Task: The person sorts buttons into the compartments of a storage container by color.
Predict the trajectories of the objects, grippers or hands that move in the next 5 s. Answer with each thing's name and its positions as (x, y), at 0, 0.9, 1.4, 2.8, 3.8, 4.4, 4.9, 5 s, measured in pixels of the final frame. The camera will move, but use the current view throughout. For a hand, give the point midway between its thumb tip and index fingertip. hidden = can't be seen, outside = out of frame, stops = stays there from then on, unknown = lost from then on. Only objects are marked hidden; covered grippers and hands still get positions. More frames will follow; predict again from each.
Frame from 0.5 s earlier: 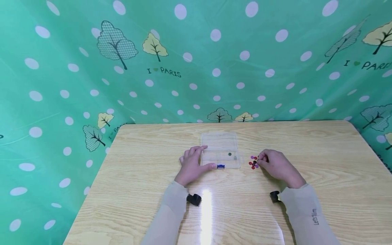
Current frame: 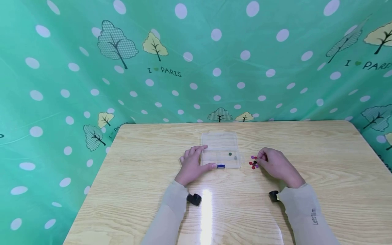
green button: (256, 159) (252, 157) (249, 157) (239, 155) (233, 153) (228, 154) stops
right hand: (257, 161) (253, 159) (250, 158) (240, 156) (233, 155) (228, 154) stops

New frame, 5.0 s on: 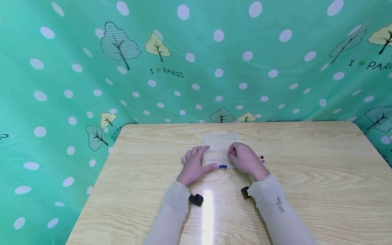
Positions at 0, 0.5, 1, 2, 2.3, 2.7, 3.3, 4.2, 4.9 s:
right hand: (227, 155) (227, 155) (227, 155) (227, 155) (228, 155) (230, 155) (235, 155) (245, 150) (252, 150)

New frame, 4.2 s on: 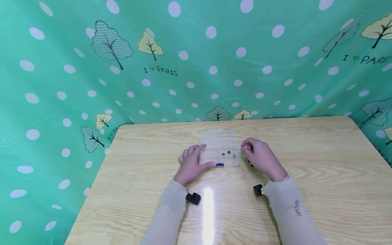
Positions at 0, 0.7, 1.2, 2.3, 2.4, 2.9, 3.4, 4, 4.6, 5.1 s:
right hand: (241, 148) (248, 147) (249, 149) (250, 153) stops

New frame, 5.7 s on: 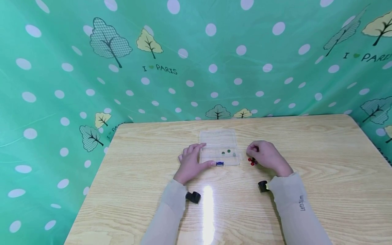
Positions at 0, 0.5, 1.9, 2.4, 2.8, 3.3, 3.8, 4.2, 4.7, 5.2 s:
purple button: (247, 152) (245, 151) (239, 152) (237, 153) (236, 154) (234, 155) (233, 157) stops
right hand: (247, 153) (245, 153) (239, 154) (237, 155) (235, 156) (234, 158) stops

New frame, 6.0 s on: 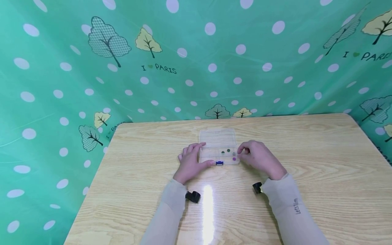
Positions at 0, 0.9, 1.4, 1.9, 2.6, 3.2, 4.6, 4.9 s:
right hand: (238, 156) (244, 152) (247, 150) (250, 151) (255, 153) (257, 155) (259, 158) (259, 158)

